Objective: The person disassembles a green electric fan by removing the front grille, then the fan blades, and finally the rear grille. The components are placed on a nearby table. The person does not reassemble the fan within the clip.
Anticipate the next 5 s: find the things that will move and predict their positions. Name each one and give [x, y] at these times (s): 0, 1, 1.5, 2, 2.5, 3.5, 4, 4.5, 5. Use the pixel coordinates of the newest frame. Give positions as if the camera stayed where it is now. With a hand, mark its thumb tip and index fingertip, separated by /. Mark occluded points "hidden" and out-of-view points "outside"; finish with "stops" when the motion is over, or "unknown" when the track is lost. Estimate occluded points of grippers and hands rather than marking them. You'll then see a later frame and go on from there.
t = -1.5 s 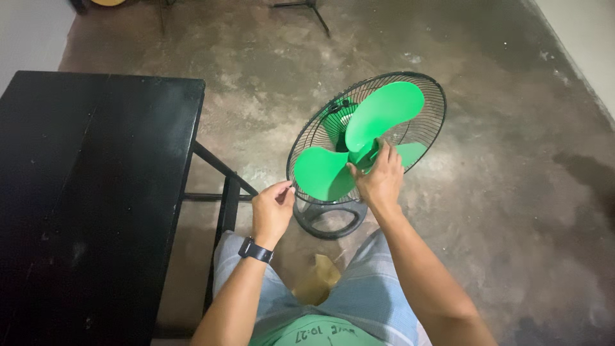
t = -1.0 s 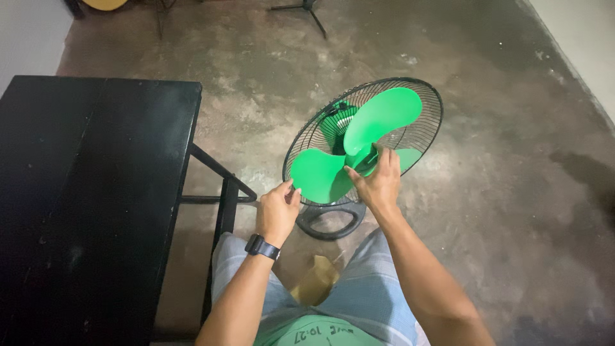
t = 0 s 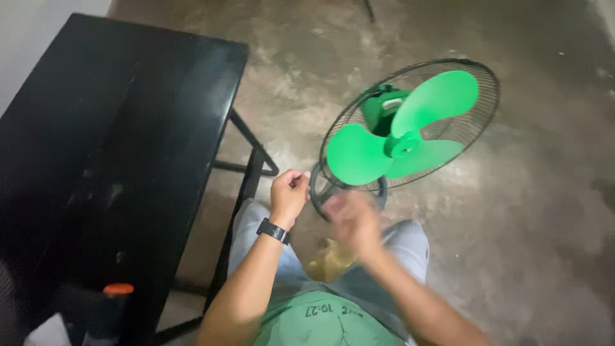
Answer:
left hand: [307, 174]/[306, 181] [223, 258]/[225, 267] [229, 261]/[231, 268] [205, 263]/[207, 268] [139, 222]/[142, 226] [75, 337]/[95, 343] outside outside outside
right hand: [348, 199]/[342, 196] [229, 312]/[223, 303] unknown

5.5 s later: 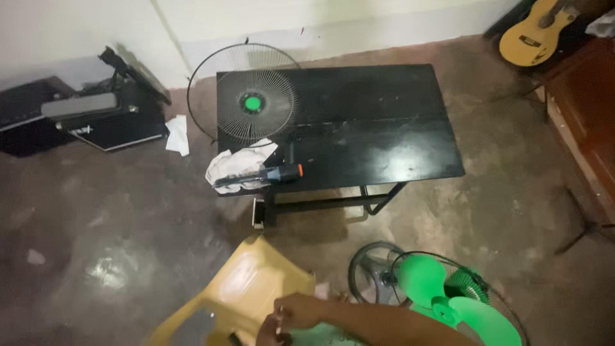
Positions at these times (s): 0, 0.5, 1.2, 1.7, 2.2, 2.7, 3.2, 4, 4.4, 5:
green three-blade fan propeller: [444, 309] [444, 309] [444, 309] [436, 274] [443, 261] [437, 249] [439, 251] [440, 252] [441, 254] [439, 250]
green stand fan with black rear grille: [463, 288] [463, 288] [463, 288] [469, 266] [476, 261] [471, 253] [475, 252] [476, 253] [476, 256] [477, 251]
left hand: [287, 301]/[291, 306] [284, 315]/[285, 319] [432, 283]/[427, 275] [447, 286]/[427, 267] [442, 276]/[438, 255] [433, 264]/[430, 238] [436, 265]/[433, 242] [436, 262]/[435, 243] [444, 253]/[433, 250] [444, 263]/[436, 244]
right hand: [283, 325]/[283, 315] [376, 328]/[380, 323] [470, 327]/[464, 333] [511, 300]/[528, 286] [500, 282]/[507, 269] [498, 271]/[507, 259] [497, 264]/[511, 252] [500, 268]/[511, 250] [502, 269]/[511, 251] [497, 268]/[505, 248]

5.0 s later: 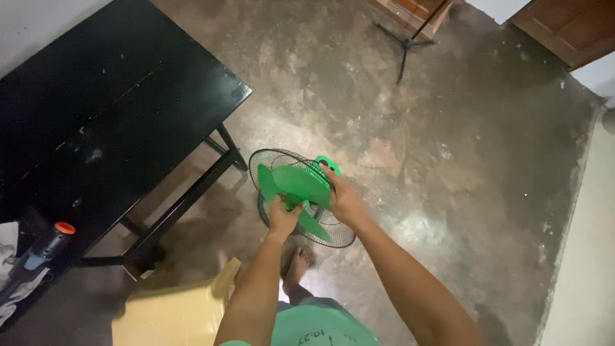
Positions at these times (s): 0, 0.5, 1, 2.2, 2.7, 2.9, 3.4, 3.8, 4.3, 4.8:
green three-blade fan propeller: [291, 199] [300, 199] [304, 206] [308, 199] [312, 206] [315, 204] [319, 205] [316, 205] [320, 202] [316, 211]
green stand fan with black rear grille: [315, 177] [316, 179] [322, 183] [324, 182] [332, 194] [332, 194] [337, 194] [336, 194] [336, 190] [327, 195]
left hand: [304, 205]/[289, 194] [301, 215]/[294, 192] [303, 219]/[295, 198] [295, 213]/[296, 201] [304, 213]/[301, 197] [309, 210]/[309, 195] [313, 206]/[316, 197] [311, 207]/[315, 198] [311, 206]/[315, 198] [303, 220]/[309, 211]
right hand: [328, 187]/[322, 164] [326, 184]/[324, 163] [330, 190]/[332, 172] [356, 220]/[364, 223] [305, 218]/[321, 212] [310, 212]/[319, 207] [313, 210]/[320, 209] [312, 210]/[320, 210] [316, 209]/[325, 205] [312, 219]/[330, 216]

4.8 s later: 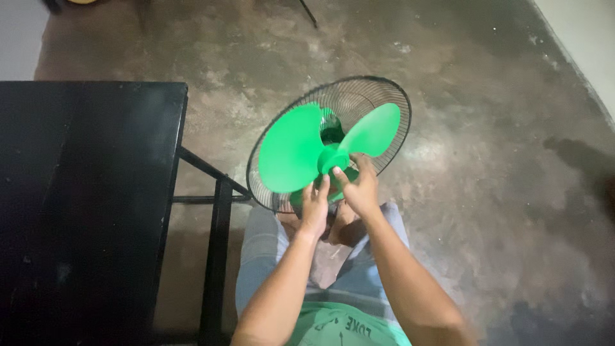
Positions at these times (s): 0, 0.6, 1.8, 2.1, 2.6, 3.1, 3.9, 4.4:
green three-blade fan propeller: [332, 160] [330, 175] [354, 166] [355, 166] [381, 168] [384, 174] [366, 183] [335, 181]
green stand fan with black rear grille: [332, 131] [327, 145] [313, 163] [311, 166] [334, 168] [341, 168] [339, 168] [330, 155]
left hand: [327, 179]/[325, 168] [263, 222]/[250, 206] [342, 247]/[320, 209] [342, 237]/[320, 183] [389, 248]/[403, 207] [338, 196]/[336, 172] [346, 157]/[338, 136] [321, 143]/[321, 132]
right hand: [335, 170]/[349, 155] [326, 167]/[351, 163] [341, 160]/[357, 135] [341, 162]/[351, 145] [366, 174]/[361, 169] [372, 170]/[365, 165] [341, 189]/[359, 167] [325, 173]/[347, 152]

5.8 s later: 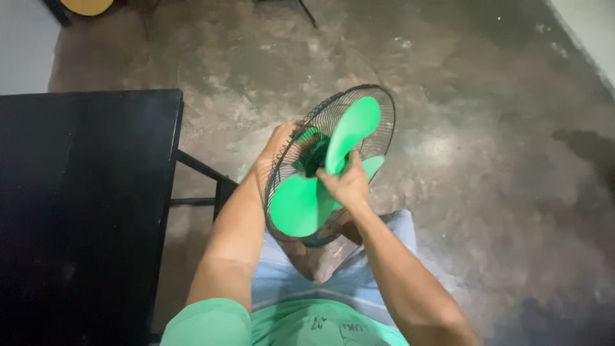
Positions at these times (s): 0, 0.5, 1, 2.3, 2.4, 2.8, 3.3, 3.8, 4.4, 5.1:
green three-blade fan propeller: [329, 178] [443, 181] [366, 180] [199, 216] [149, 201] outside outside outside outside outside
green stand fan with black rear grille: [312, 154] [296, 143] [302, 146] [299, 150] [299, 150] [299, 150] [299, 150] [299, 150] [299, 150] [298, 145]
left hand: [318, 138]/[319, 135] [296, 116]/[286, 114] [263, 126]/[269, 115] [141, 273]/[141, 263] [96, 283]/[94, 272] outside outside outside/[28, 260] [211, 188]/[217, 190] [261, 132]/[259, 107]
right hand: [320, 175]/[343, 153] [407, 185]/[422, 167] [349, 180]/[366, 159] [191, 242]/[219, 140] [148, 256]/[170, 139] [147, 260]/[136, 201] [181, 258]/[177, 215] [204, 258]/[197, 222] [295, 192]/[292, 194] [295, 158]/[311, 170]

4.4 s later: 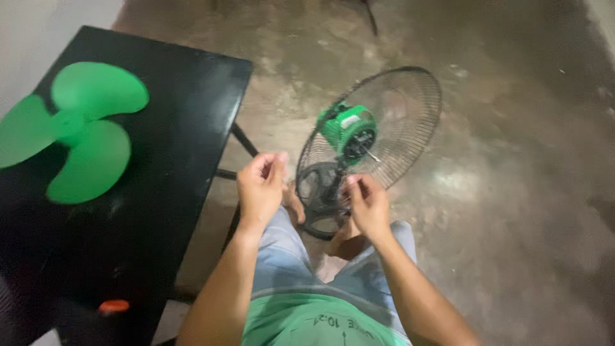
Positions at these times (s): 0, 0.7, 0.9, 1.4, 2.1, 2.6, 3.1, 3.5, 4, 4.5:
left hand: [283, 157]/[285, 161] [336, 116]/[339, 93] [329, 117]/[339, 94] [330, 120]/[344, 92] [330, 115]/[345, 91] [331, 116]/[345, 92] [330, 115]/[346, 90] [329, 117]/[345, 91] stops
right hand: [350, 180]/[345, 182] [350, 151]/[359, 166] [347, 157]/[362, 169] [362, 158]/[372, 143] [358, 161]/[358, 139] [355, 147]/[370, 145] [357, 145]/[370, 150] [352, 154]/[369, 141] [349, 156]/[366, 143] [351, 160]/[362, 143]

